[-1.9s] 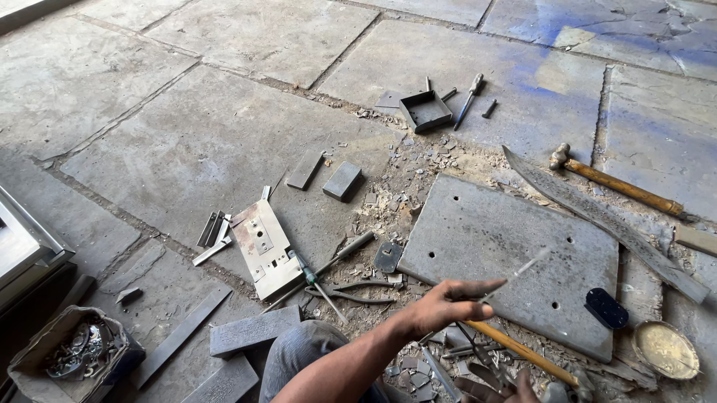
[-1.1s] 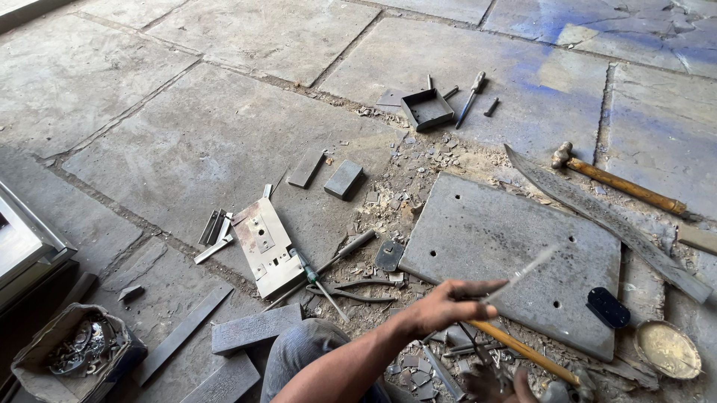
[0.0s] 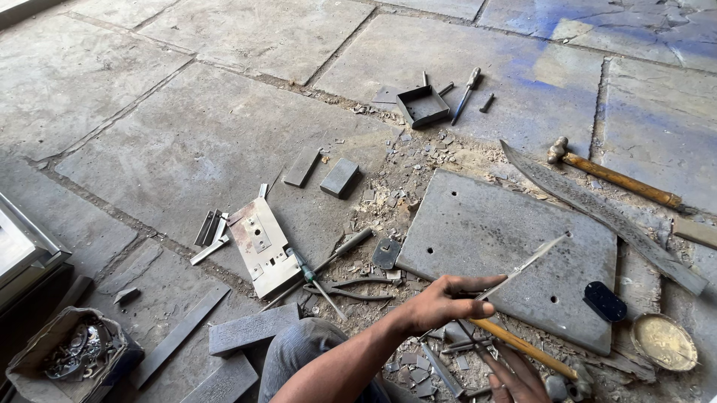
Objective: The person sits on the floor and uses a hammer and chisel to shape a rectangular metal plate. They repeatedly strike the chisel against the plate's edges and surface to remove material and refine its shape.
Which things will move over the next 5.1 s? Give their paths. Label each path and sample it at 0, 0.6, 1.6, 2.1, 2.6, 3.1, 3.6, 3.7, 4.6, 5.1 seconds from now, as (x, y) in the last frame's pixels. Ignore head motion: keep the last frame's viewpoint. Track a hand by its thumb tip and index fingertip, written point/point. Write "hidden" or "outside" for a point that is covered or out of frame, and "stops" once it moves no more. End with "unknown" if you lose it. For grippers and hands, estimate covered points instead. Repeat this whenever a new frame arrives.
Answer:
flat notched metal plate with holes: (495, 288) (527, 358) (544, 361) (474, 276) (496, 307) (496, 314) (531, 333) (534, 331) (533, 328) (529, 320)
T-handle tap wrench: (486, 354) (463, 387) hidden hidden (522, 367) (528, 378) (543, 390) (539, 384) (551, 383) (558, 383)
left hand: (489, 313)/(504, 282) (497, 384)/(524, 355) (498, 388)/(525, 363) (477, 303)/(490, 295) (480, 302)/(500, 323) (483, 323)/(501, 321) (497, 368)/(533, 329) (496, 367)/(534, 326) (499, 363)/(537, 326) (498, 358)/(534, 313)
right hand: (491, 376)/(488, 356) (480, 373)/(466, 366) (472, 378)/(461, 370) (492, 375)/(495, 363) (513, 365)/(526, 354) (515, 368)/(526, 358) (532, 382)/(532, 371) (538, 377)/(532, 370) (541, 380)/(539, 358) (586, 372)/(583, 354)

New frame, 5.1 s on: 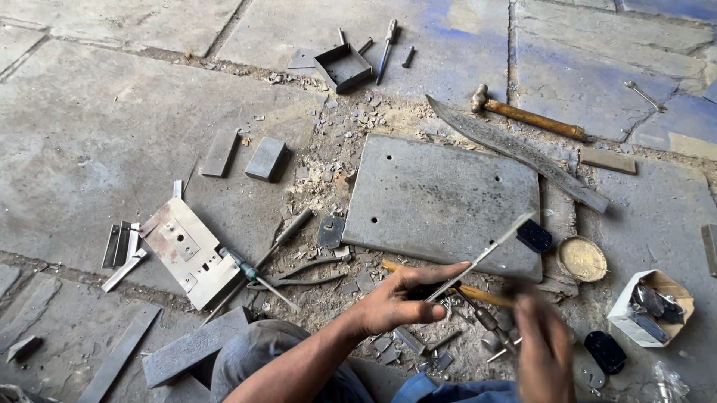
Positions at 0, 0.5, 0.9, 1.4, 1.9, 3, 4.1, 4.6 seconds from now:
flat notched metal plate with holes: (462, 274) (455, 273) (456, 268) (449, 273) (463, 263) (451, 283) (425, 256) (433, 225)
T-handle tap wrench: (491, 322) (482, 317) (475, 312) (477, 312) (479, 313) (479, 316) (458, 280) (450, 268)
left hand: (438, 318)/(465, 266) (434, 311)/(463, 269) (439, 308)/(460, 257) (431, 297)/(457, 265) (433, 318)/(461, 256) (445, 283)/(446, 290) (423, 255)/(419, 271) (418, 241)/(420, 224)
right hand: (513, 308)/(508, 291) (478, 318)/(472, 297) (512, 288)/(485, 285) (486, 323)/(469, 297) (496, 289)/(476, 284) (490, 341)/(482, 313) (454, 327)/(448, 273) (478, 238)/(456, 247)

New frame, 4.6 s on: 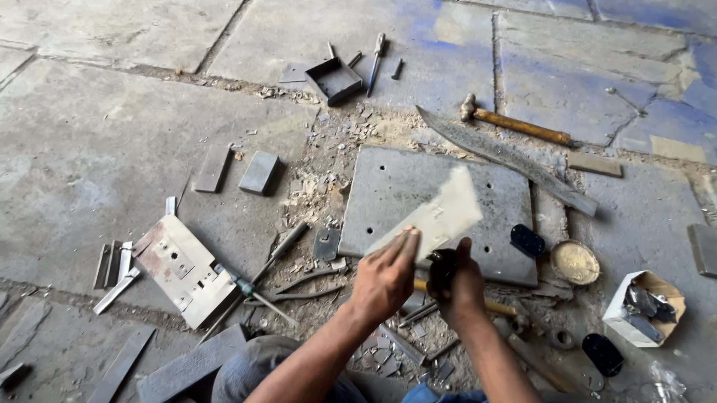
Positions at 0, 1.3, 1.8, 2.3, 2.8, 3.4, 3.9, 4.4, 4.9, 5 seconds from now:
flat notched metal plate with holes: (423, 231) (424, 254) (426, 236) (422, 261) (405, 232) (434, 227) (422, 247) (405, 235) (414, 237) (411, 238)
T-handle tap wrench: (441, 272) (466, 281) (454, 268) (456, 285) (448, 261) (444, 274) (453, 279) (446, 258) (453, 266) (454, 268)
left hand: (410, 247)/(411, 230) (422, 254)/(424, 263) (416, 253)/(419, 238) (416, 261)/(417, 271) (403, 245)/(404, 250) (406, 245)/(417, 226) (414, 259)/(418, 265) (403, 241)/(406, 254) (412, 248)/(418, 236) (410, 246)/(412, 251)
right hand: (467, 241)/(446, 251) (464, 317)/(465, 273) (470, 259)/(451, 257) (450, 325)/(450, 280) (481, 264)/(466, 240) (470, 251)/(447, 252) (451, 292)/(453, 270) (458, 292)/(460, 251) (484, 260)/(465, 261) (476, 275)/(482, 250)

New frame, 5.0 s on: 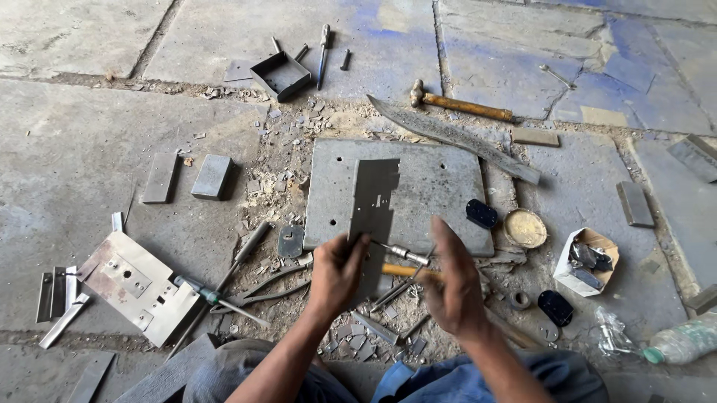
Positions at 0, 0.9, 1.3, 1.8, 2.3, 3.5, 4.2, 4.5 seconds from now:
flat notched metal plate with holes: (367, 232) (371, 232) (374, 242) (370, 236) (374, 240) (378, 246) (373, 248) (367, 228)
T-handle tap wrench: (411, 256) (411, 260) (415, 266) (420, 267) (417, 278) (408, 268) (405, 272) (405, 260)
left hand: (367, 240)/(370, 244) (372, 250)/(377, 241) (370, 250)/(377, 254) (372, 249)/(374, 246) (373, 250)/(375, 239) (371, 253)/(373, 255) (366, 250)/(369, 262) (365, 255)/(371, 239)
right hand: (431, 260)/(436, 235) (430, 261)/(421, 247) (428, 295)/(434, 255) (441, 272)/(439, 239) (441, 251)/(418, 249) (407, 298)/(403, 260) (414, 299)/(401, 277) (421, 272)/(407, 257)

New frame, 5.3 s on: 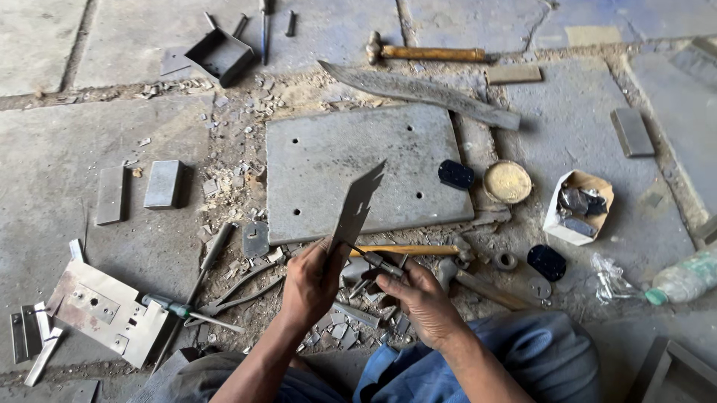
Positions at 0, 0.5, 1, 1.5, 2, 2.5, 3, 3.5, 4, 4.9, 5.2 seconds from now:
flat notched metal plate with holes: (343, 235) (331, 226) (352, 233) (349, 233) (344, 235) (343, 231) (338, 235) (343, 238) (348, 236) (341, 238) (341, 241)
T-handle tap wrench: (391, 269) (375, 256) (385, 266) (385, 258) (385, 257) (385, 262) (377, 260) (383, 262) (382, 265) stops
right hand: (381, 280)/(375, 267) (397, 270)/(389, 259) (382, 276)/(390, 262) (401, 277)/(398, 251) (399, 276)/(393, 252) (401, 269)/(399, 249) (403, 272)/(393, 259) (404, 273)/(389, 277) (393, 279)/(390, 265) (401, 276)/(395, 261) (396, 277)/(389, 258)

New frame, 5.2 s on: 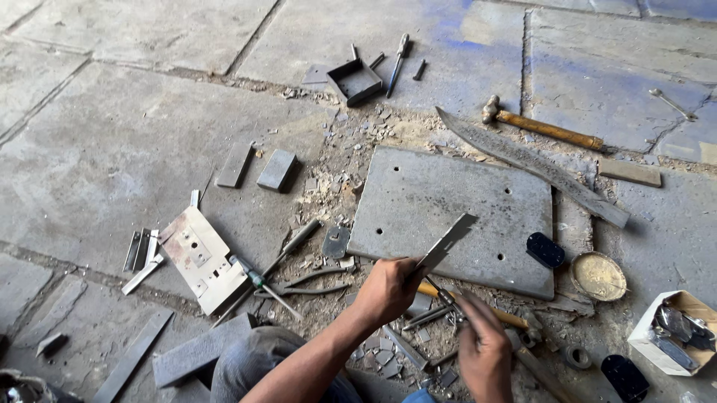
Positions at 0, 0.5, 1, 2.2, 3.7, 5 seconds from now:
flat notched metal plate with holes: (425, 264) (424, 264) (419, 262) (426, 264) (427, 262) (441, 278)
T-handle tap wrench: (450, 303) (449, 306) (444, 299) (453, 308) (455, 309) (497, 308)
right hand: (465, 319)/(464, 298) (472, 314)/(468, 306) (467, 310)/(460, 301) (450, 321)/(454, 297) (468, 327)/(473, 300) (495, 320)/(494, 307)

